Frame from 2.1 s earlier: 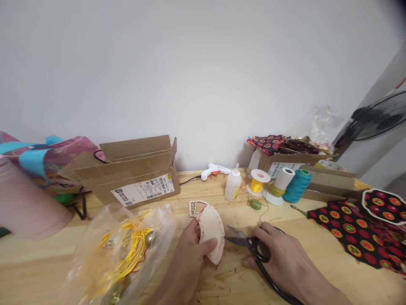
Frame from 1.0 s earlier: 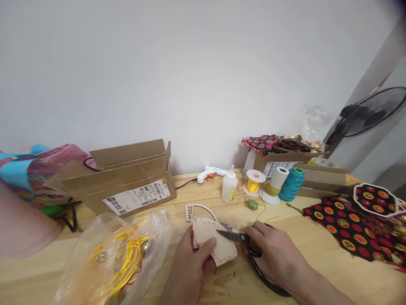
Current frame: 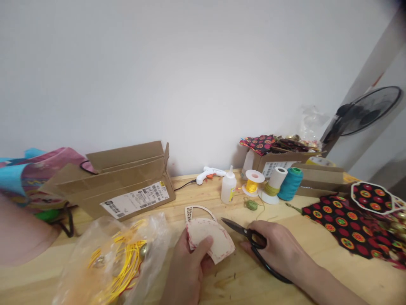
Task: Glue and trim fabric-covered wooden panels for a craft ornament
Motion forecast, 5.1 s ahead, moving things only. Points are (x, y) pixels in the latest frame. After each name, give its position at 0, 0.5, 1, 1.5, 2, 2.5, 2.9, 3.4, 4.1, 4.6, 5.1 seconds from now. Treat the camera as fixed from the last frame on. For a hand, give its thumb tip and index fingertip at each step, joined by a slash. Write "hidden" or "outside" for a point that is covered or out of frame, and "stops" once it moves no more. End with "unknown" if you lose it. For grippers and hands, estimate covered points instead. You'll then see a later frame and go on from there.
fan-shaped fabric-covered wooden panel: (211, 237) (216, 242) (216, 241) (209, 234) (209, 237) (208, 235) (211, 236) (210, 239) (207, 233) stops
black-handled scissors: (252, 240) (246, 242) (252, 232) (262, 234) (248, 243) (249, 239) (256, 242) (250, 243) (263, 230) (253, 242) (252, 239)
left hand: (215, 233)/(206, 220) (220, 236)/(212, 225) (219, 237)/(211, 226) (213, 232)/(206, 217) (218, 235)/(208, 216) (218, 235)/(206, 216) (219, 237)/(207, 216) (218, 240)/(206, 220) (211, 237)/(205, 219) stops
right hand: (249, 240)/(253, 242) (246, 241)/(247, 242) (248, 229)/(254, 240) (252, 239)/(257, 235) (249, 239)/(248, 241) (250, 236)/(252, 244) (254, 239)/(257, 245) (260, 246)/(254, 247) (253, 229)/(262, 235) (249, 243)/(255, 243) (250, 235)/(255, 241)

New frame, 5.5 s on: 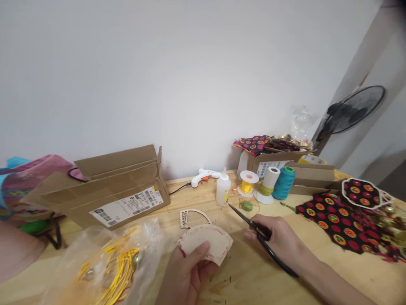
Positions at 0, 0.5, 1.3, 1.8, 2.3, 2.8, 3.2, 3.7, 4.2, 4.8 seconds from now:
fan-shaped fabric-covered wooden panel: (206, 240) (227, 264) (215, 259) (214, 253) (213, 254) (212, 255) stops
black-handled scissors: (258, 233) (247, 238) (250, 239) stops
left hand: (213, 241)/(205, 222) (229, 250)/(227, 233) (230, 252)/(222, 233) (230, 248)/(218, 232) (229, 253)/(219, 236) (230, 254)/(220, 237) (227, 251)/(217, 235) (228, 250)/(218, 234) (226, 249)/(216, 234) (226, 252)/(217, 234)
right hand: (246, 233)/(257, 238) (227, 239)/(235, 243) (245, 252)/(249, 237) (242, 253)/(248, 237) (242, 251)/(247, 235) (242, 250)/(246, 235) (243, 255)/(247, 238) (244, 253)/(247, 238) (241, 245)/(246, 236) (241, 246)/(246, 236)

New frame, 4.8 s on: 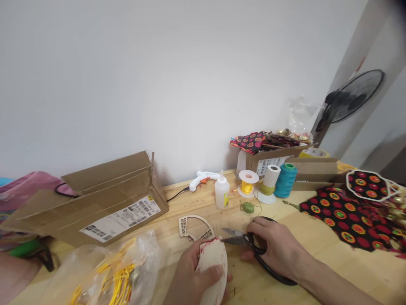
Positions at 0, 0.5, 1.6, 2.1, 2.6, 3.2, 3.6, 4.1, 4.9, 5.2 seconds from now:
fan-shaped fabric-covered wooden panel: (213, 269) (213, 270) (217, 281) (220, 281) (212, 245) (201, 250) (201, 253) (200, 250) (201, 252) (201, 253)
black-handled scissors: (253, 243) (253, 243) (255, 252) (257, 241) (251, 229) (259, 241) (258, 254) (256, 252) stops
left hand: (227, 264)/(218, 242) (228, 263)/(218, 242) (232, 285)/(225, 256) (233, 287)/(226, 261) (208, 246)/(215, 231) (225, 255)/(228, 266) (230, 261)/(235, 272) (223, 259)/(229, 274) (222, 265)/(229, 283) (221, 266)/(229, 286)
right hand: (244, 253)/(249, 241) (244, 249)/(250, 241) (249, 254)/(254, 250) (251, 246)/(258, 244) (230, 232)/(235, 229) (252, 256)/(253, 244) (255, 280)/(253, 253) (250, 270)/(250, 249) (250, 265)/(251, 249) (249, 263)/(250, 249)

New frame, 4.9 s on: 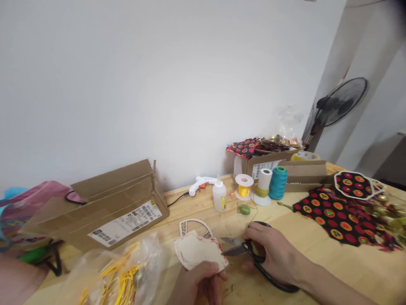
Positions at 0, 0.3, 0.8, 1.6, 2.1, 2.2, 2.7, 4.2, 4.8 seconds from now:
fan-shaped fabric-covered wooden panel: (200, 252) (201, 253) (200, 253) (198, 254) (196, 253) (195, 253) (196, 253) hidden (191, 256)
black-handled scissors: (251, 251) (250, 251) (249, 242) (253, 256) (250, 252) (252, 257) (250, 252) (247, 240) (248, 255)
right hand: (246, 263)/(247, 249) (245, 262)/(246, 248) (243, 249)/(246, 240) (249, 264)/(248, 256) (249, 262)/(246, 253) (250, 263)/(247, 255) (249, 260)/(246, 253) (243, 246)/(245, 239) (248, 257)/(247, 257)

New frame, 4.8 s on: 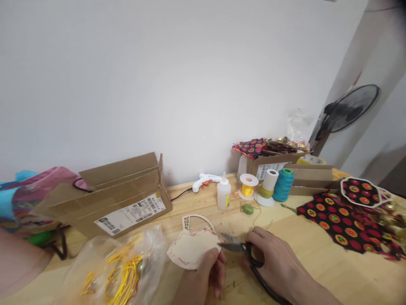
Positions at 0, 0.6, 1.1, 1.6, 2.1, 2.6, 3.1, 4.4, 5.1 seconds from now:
fan-shaped fabric-covered wooden panel: (194, 249) (194, 250) (207, 258) (206, 259) (206, 250) (207, 249) (205, 246) stops
black-handled scissors: (250, 252) (255, 254) (261, 242) (246, 246) (257, 256) (253, 249) (257, 257) stops
left hand: (218, 242)/(223, 260) (220, 244)/(222, 261) (231, 268)/(236, 296) (233, 257)/(239, 276) (233, 258)/(239, 269) (234, 264)/(240, 280) (229, 253)/(234, 271) stops
right hand: (249, 255)/(249, 254) (253, 256)/(252, 255) (244, 246)/(245, 240) (227, 248)/(229, 239) (258, 266)/(250, 252) (248, 257)/(246, 244) (253, 268)/(252, 255) (254, 262)/(250, 255) (256, 264)/(251, 257)

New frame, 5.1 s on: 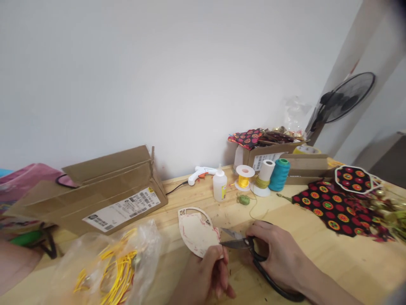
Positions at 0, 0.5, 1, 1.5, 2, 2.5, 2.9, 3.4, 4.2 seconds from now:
fan-shaped fabric-covered wooden panel: (200, 236) (199, 237) (198, 237) (198, 237) (198, 239) (201, 244) (200, 242) (211, 245) (197, 237)
black-handled scissors: (252, 247) (252, 246) (249, 230) (252, 248) (249, 245) (248, 228) (257, 238) (247, 244) (242, 243)
right hand: (252, 253)/(247, 247) (252, 252)/(246, 247) (246, 237)/(246, 232) (247, 267)/(251, 251) (251, 250)/(244, 246) (243, 230)/(245, 225) (240, 245)/(241, 236) (227, 253)/(226, 235) (237, 252)/(238, 242)

